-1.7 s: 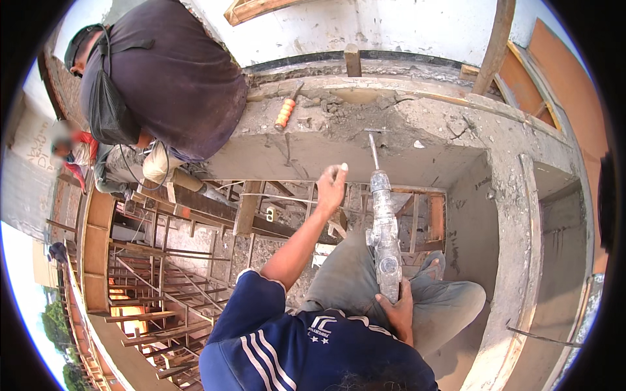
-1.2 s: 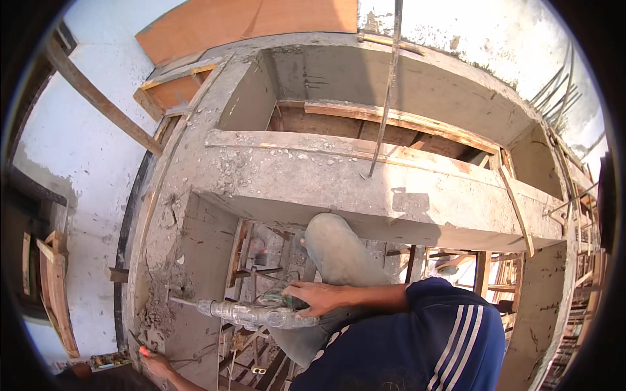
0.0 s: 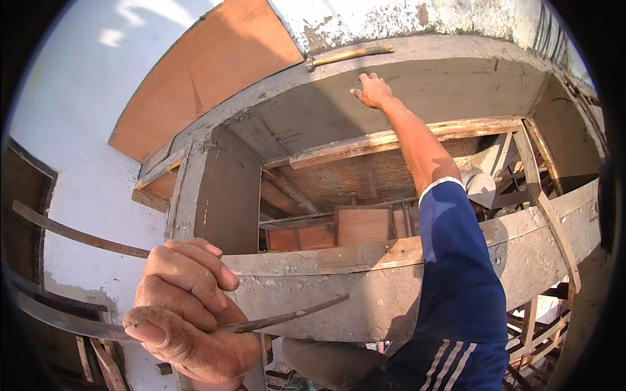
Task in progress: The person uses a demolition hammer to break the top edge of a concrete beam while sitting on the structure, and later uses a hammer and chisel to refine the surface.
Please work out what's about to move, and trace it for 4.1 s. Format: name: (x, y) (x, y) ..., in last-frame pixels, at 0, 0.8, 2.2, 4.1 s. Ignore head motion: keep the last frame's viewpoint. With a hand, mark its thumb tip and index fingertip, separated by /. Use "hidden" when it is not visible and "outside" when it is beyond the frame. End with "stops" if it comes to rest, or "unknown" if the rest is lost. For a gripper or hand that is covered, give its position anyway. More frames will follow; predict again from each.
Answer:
wooden-handled hammer: (348, 56) (348, 65) (296, 387) (129, 388)
chisel with orange grip: hidden hidden outside (174, 382)
left hand: (128, 317)/(204, 325) (152, 366)/(219, 351) outside (170, 366)/(179, 369)
right hand: (356, 91)/(365, 79) (355, 68)/(363, 59) outside/(325, 390) unknown

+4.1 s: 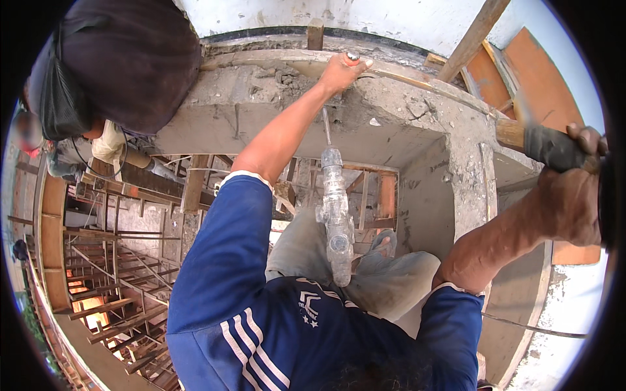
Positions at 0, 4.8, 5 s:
wooden-handled hammer: (528, 139) hidden (402, 101)
chisel with orange grip: (348, 66) (336, 88) (342, 84)
left hand: (371, 68)/(357, 75) (359, 91)/(350, 91) (355, 97)/(345, 96)

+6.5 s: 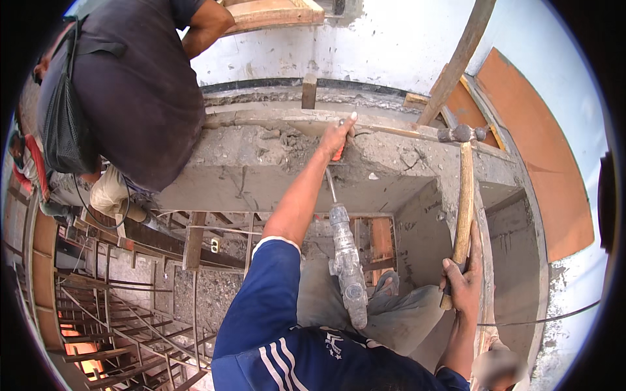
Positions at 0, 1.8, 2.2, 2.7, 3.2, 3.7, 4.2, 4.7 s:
dusty grey and green demolition hammer: (348, 266) (348, 266) (348, 266) (345, 260) (343, 263) (346, 280) (399, 303) (403, 320)
wooden-handled hammer: (465, 205) (469, 213) (474, 220) stops
chisel with orange grip: (339, 145) (294, 125) (232, 141) (244, 142) stops
left hand: (355, 121)/(350, 135) (256, 98)/(269, 116) (257, 98)/(241, 112) (294, 157)/(286, 154) (338, 231)/(347, 234) (342, 259)/(347, 255) (388, 246)/(406, 248) (399, 249)/(401, 259)
right hand: (445, 261)/(470, 222) (468, 229)/(466, 221) (433, 254)/(448, 228) (339, 295)/(360, 268) (339, 299)/(359, 275) (355, 317)/(367, 288) (426, 355)/(437, 329) (392, 378)/(407, 362)

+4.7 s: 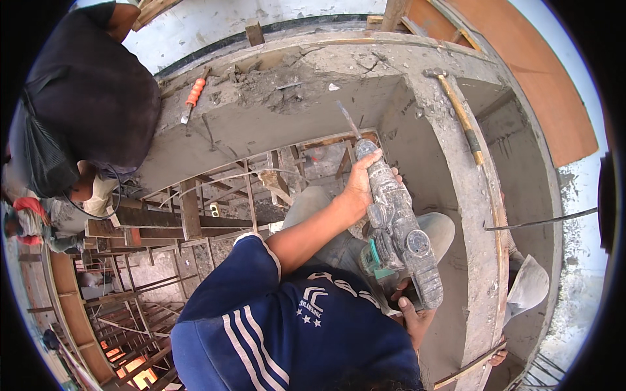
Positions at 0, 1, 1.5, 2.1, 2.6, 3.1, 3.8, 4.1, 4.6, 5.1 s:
dusty grey and green demolition hammer: (397, 227) (367, 206) (370, 202) (370, 194) (382, 194) (392, 187) (383, 193) (381, 171) (381, 150) (380, 154)
left hand: (377, 149)/(383, 161) (347, 245)/(362, 216) (355, 237)/(369, 202) (354, 231)/(361, 195) (366, 242)/(373, 195) (377, 229)/(383, 186) (360, 232)/(369, 188) (359, 202)/(385, 174) (391, 206)/(409, 183) (400, 215)/(407, 183)
right hand: (400, 300)/(416, 279) (367, 272)/(372, 263) (370, 274)/(376, 268) (373, 259)/(379, 253) (386, 274)/(392, 260) (397, 263)/(410, 243) (392, 274)/(401, 256) (385, 245)/(393, 229) (385, 244)/(409, 220) (393, 244)/(398, 224)

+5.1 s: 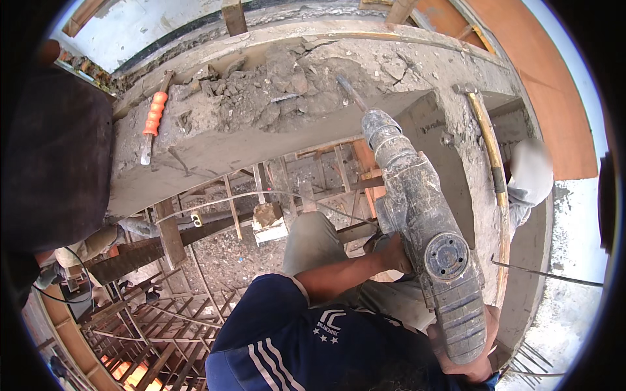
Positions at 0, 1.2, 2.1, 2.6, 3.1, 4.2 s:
dusty grey and green demolition hammer: (425, 223) (432, 262) (416, 250) (411, 242) (417, 237) (450, 228)
left hand: (425, 267)/(435, 233) (406, 285)/(407, 245) (400, 290)/(395, 252) (395, 282)/(390, 245) (397, 279)/(395, 235) (423, 256)/(426, 214)
right hand: (434, 336)/(442, 318) (430, 335)/(443, 309) (424, 316)/(422, 306) (418, 307)/(418, 297) (419, 310)/(422, 292) (452, 304)/(466, 279)

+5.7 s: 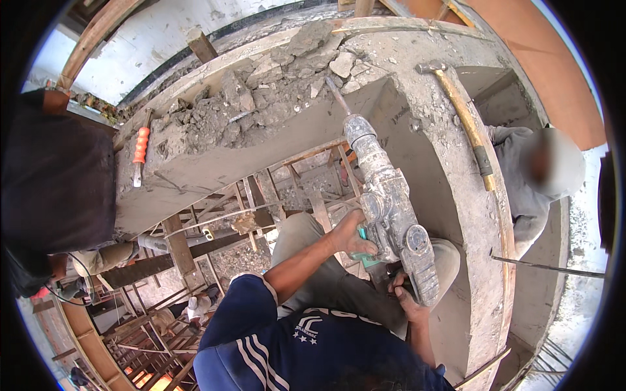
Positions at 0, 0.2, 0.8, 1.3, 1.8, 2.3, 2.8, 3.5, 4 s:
dusty grey and green demolition hammer: (389, 213) (387, 218) (405, 220) (427, 268) (401, 243) (395, 232) (392, 192) (417, 209) (412, 201)
left hand: (371, 253)/(382, 211) (368, 260)/(367, 213) (388, 257)/(385, 219) (400, 306)/(410, 257) (381, 270)/(379, 245) (370, 265)/(368, 224) (373, 232)/(387, 195) (395, 242)/(409, 216) (396, 229)/(419, 206)
right hand: (391, 291)/(395, 281) (391, 302)/(398, 288) (415, 302)/(426, 269) (414, 350)/(427, 324) (401, 306)/(408, 289) (392, 296)/(397, 289) (382, 280)/(389, 270) (389, 315)/(401, 290) (389, 295)/(394, 271)

